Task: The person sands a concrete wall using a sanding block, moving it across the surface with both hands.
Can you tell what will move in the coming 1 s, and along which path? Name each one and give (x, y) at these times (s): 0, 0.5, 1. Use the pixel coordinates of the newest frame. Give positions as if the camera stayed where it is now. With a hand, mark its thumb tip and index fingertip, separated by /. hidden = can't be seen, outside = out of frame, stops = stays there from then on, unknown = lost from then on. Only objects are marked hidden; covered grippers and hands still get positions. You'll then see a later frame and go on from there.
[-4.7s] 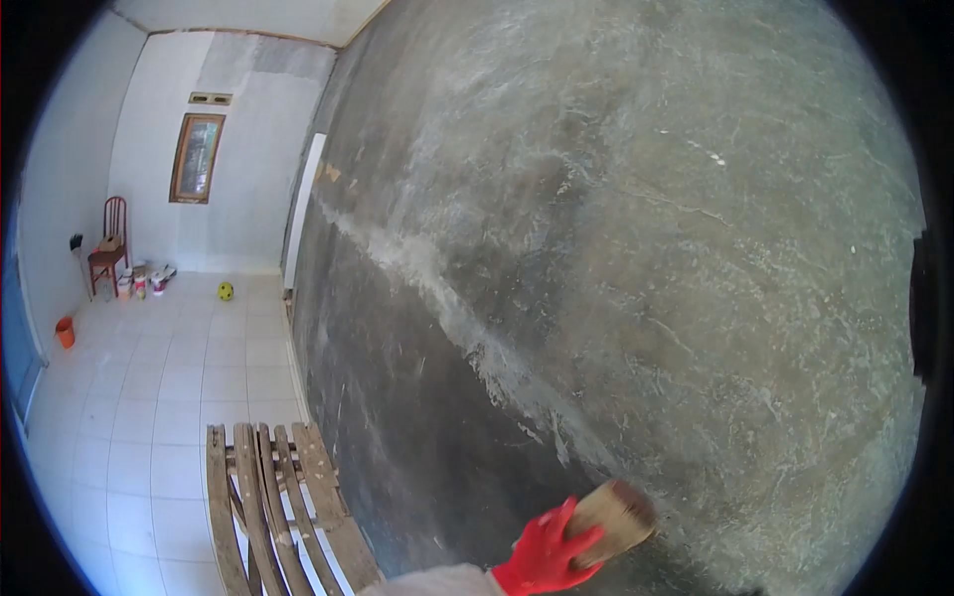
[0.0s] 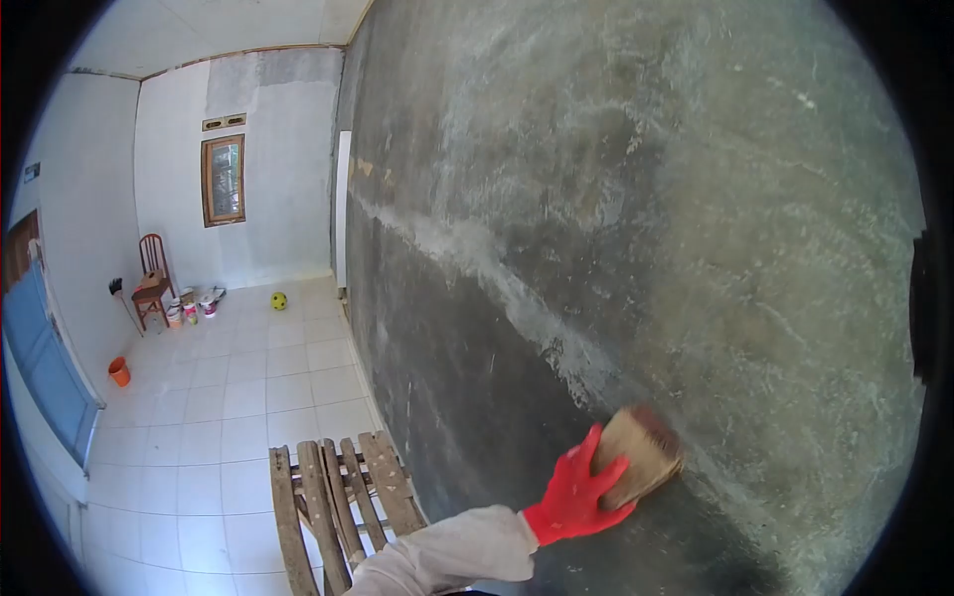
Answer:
wooden sanding block: hidden (628, 454) (687, 314)

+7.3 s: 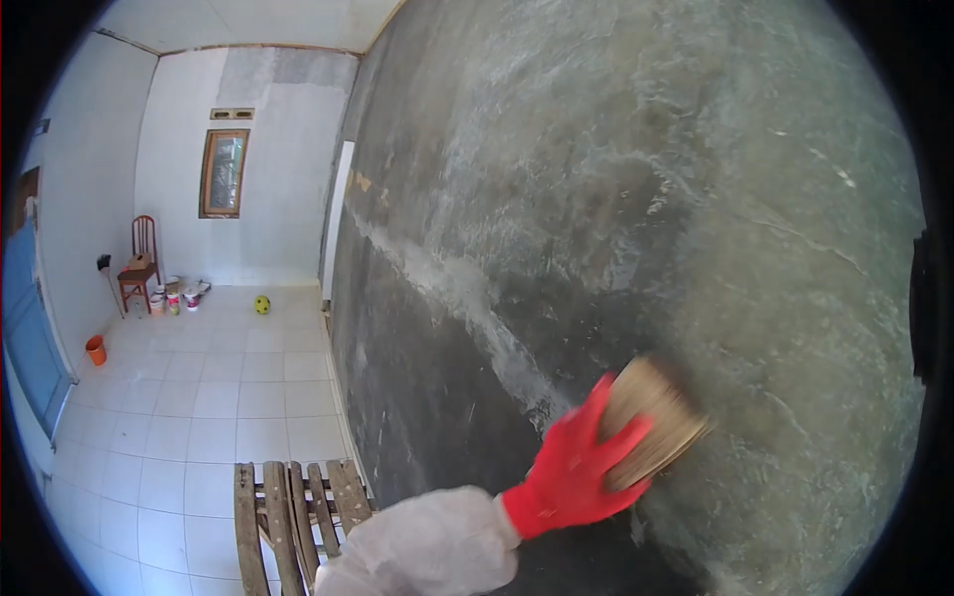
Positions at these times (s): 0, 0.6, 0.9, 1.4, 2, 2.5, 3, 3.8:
wooden sanding block: (647, 426) (638, 416) (670, 237) (690, 236) (648, 258) (578, 382) (513, 412) (533, 370)
left hand: (662, 439)/(675, 368) (633, 446)/(655, 389) (704, 272)/(684, 176) (723, 263)/(702, 168) (674, 296)/(653, 201) (586, 417)/(581, 347) (531, 431)/(521, 381) (545, 402)/(531, 338)
right hand: outside/(669, 594) (663, 559)/(685, 542) (676, 577)/(701, 555) (664, 583)/(686, 563) (661, 576)/(686, 559) (657, 579)/(679, 562) (653, 575)/(673, 557) (648, 575)/(668, 558)

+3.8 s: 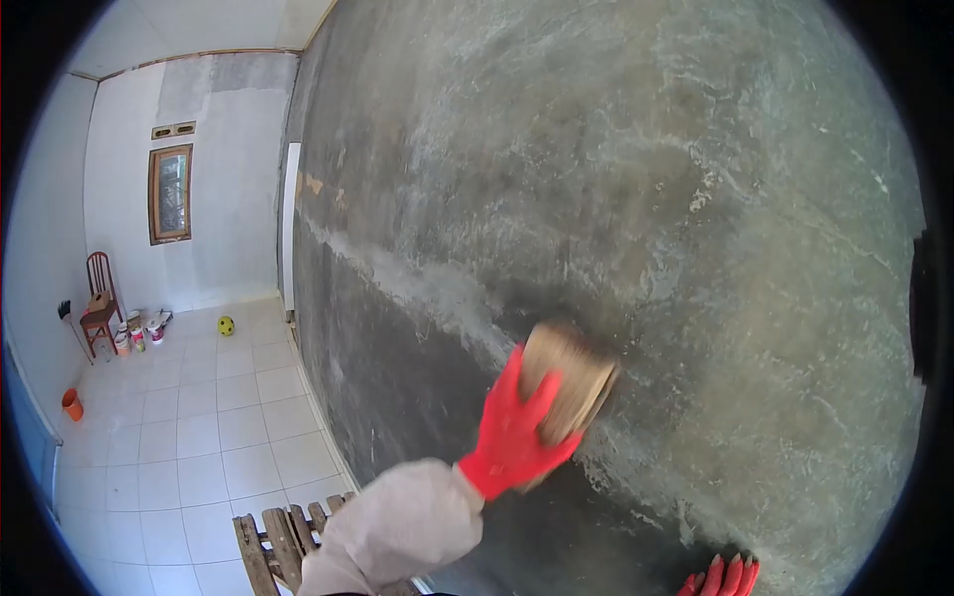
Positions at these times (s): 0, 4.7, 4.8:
wooden sanding block: (562, 395) hidden (655, 363)

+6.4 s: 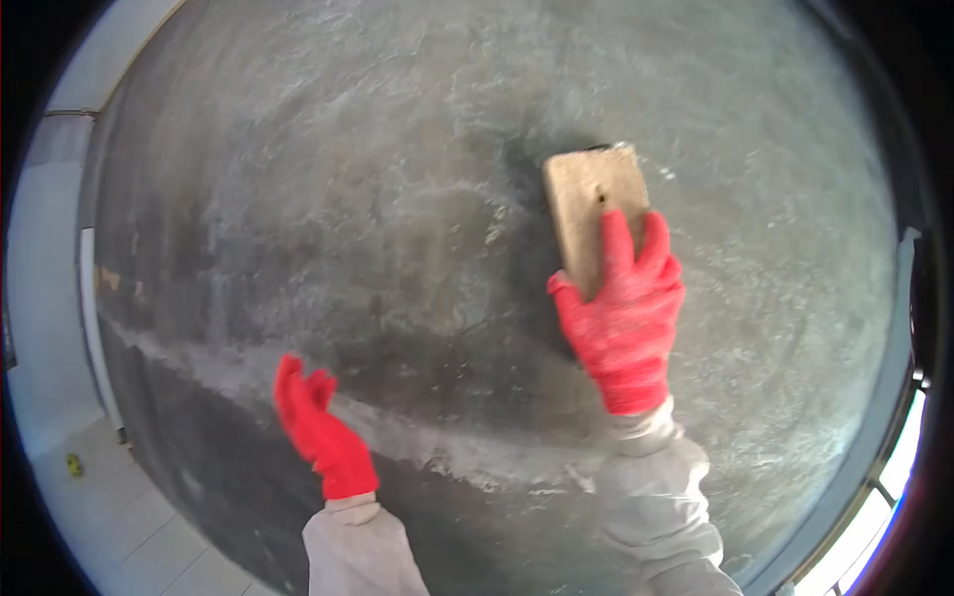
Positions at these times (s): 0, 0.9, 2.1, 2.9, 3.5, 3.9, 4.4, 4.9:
wooden sanding block: (602, 238) (525, 483) (471, 482) (394, 371) (342, 421) (303, 323) (309, 211) (275, 280)
left hand: (302, 370)/(294, 349) (191, 394)/(188, 347) (228, 379)/(219, 343) (288, 355)/(309, 393) (260, 357)/(295, 379) (245, 357)/(277, 375) (210, 357)/(231, 364) (152, 376)/(164, 357)
right hand: (570, 307)/(609, 233) (530, 495)/(495, 466) (473, 496)/(438, 460) (397, 425)/(359, 366) (341, 395)/(319, 347) (303, 353)/(285, 303) (285, 215)/(285, 177) (266, 299)/(253, 243)

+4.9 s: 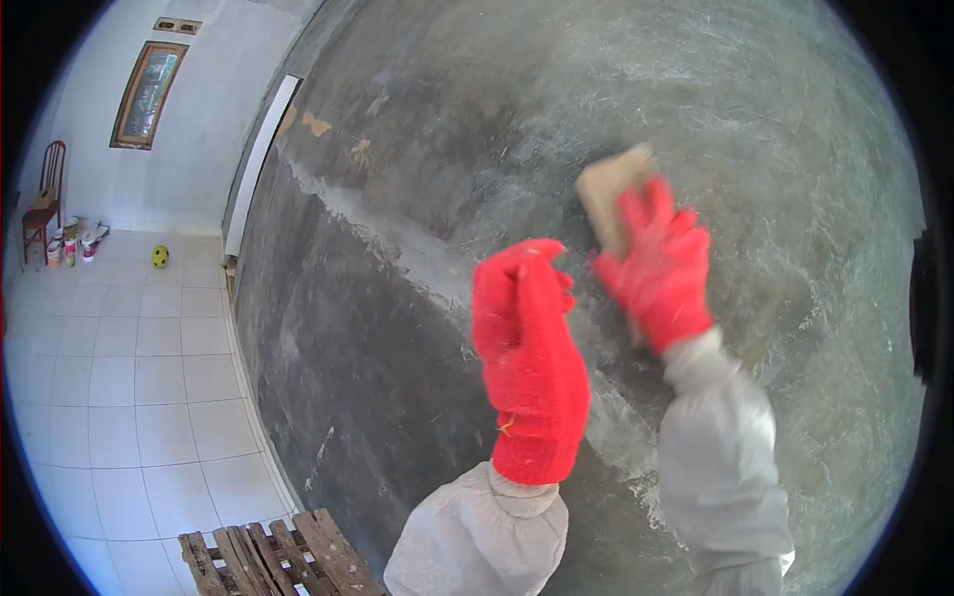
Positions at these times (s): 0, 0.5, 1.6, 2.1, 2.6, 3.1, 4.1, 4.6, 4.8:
wooden sanding block: (635, 241) (491, 343) (462, 344) (588, 447) (703, 533) (772, 578) (798, 560) (844, 445) (762, 531)
left hand: (539, 256)/(553, 243) (138, 440)/(125, 354) (118, 429)/(102, 393) unknown
right hand: (610, 251)/(632, 193) (464, 372)/(465, 317) (460, 343)/(452, 307) unknown

